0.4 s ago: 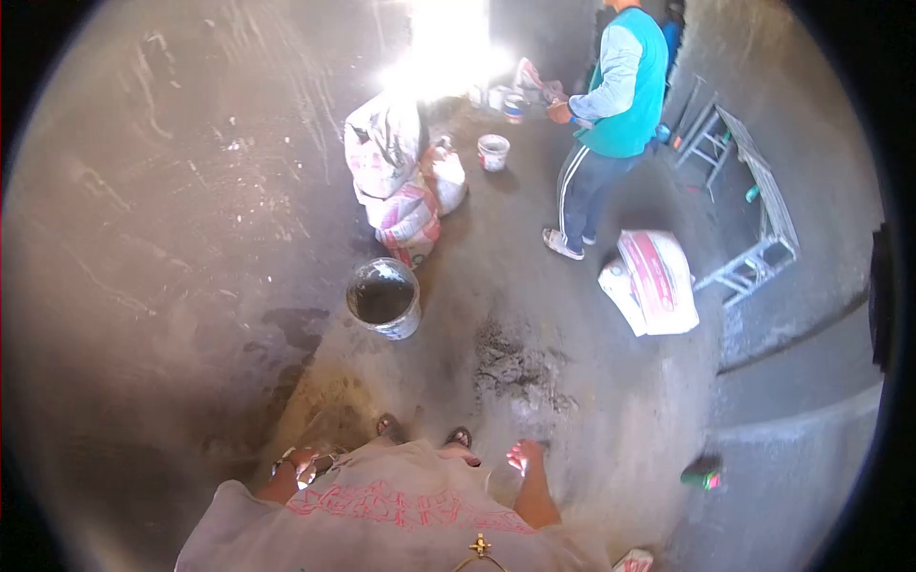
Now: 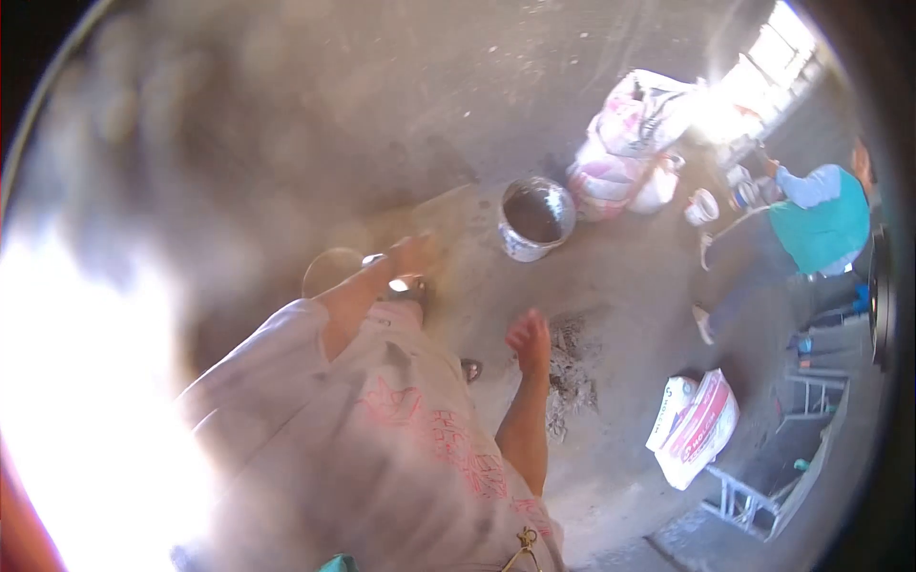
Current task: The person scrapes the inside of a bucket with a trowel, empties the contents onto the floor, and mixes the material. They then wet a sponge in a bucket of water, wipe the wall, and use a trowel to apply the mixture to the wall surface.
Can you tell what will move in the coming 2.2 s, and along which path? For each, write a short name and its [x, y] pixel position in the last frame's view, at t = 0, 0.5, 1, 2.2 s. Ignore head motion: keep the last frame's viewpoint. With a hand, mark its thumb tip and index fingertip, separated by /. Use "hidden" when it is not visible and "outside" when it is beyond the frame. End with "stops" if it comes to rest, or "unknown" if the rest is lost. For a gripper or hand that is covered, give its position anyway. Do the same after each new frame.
metal trowel: [536, 409] [530, 391] [483, 490] [415, 549]
wet gray-green sponge: hidden hidden [337, 284] [356, 281]
left hand: [438, 249]/[430, 230] [350, 303]/[350, 294] [312, 335]/[315, 341] [345, 299]/[340, 298]
right hand: [534, 317]/[529, 318] [526, 400]/[521, 404] [473, 493]/[493, 494] [391, 556]/[391, 559]

